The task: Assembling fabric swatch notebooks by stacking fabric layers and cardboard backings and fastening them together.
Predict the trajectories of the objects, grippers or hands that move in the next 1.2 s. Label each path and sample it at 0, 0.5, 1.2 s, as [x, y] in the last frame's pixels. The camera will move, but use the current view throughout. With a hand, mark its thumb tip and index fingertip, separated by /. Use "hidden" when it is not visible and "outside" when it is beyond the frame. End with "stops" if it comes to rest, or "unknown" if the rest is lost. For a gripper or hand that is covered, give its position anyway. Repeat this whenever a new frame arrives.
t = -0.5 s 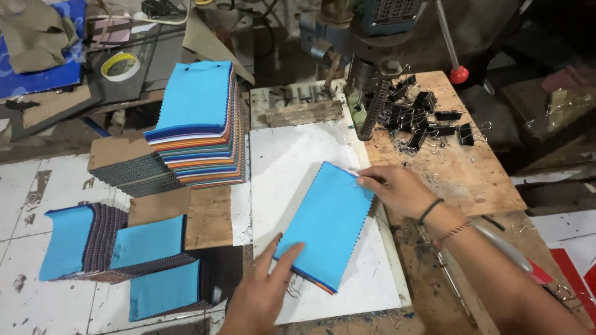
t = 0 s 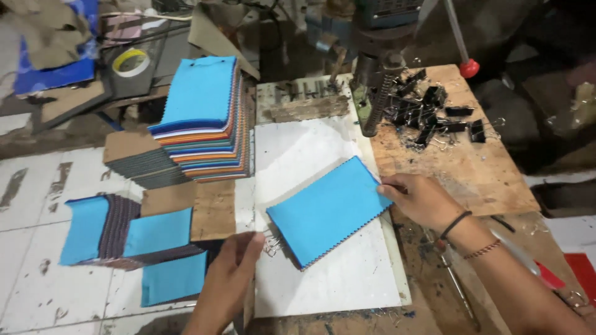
blue-topped fabric swatch stack with binder clip: [328, 211] [326, 208] [326, 197]
left hand: [259, 235]/[254, 237] [292, 209]/[271, 234] [283, 199]/[253, 196]

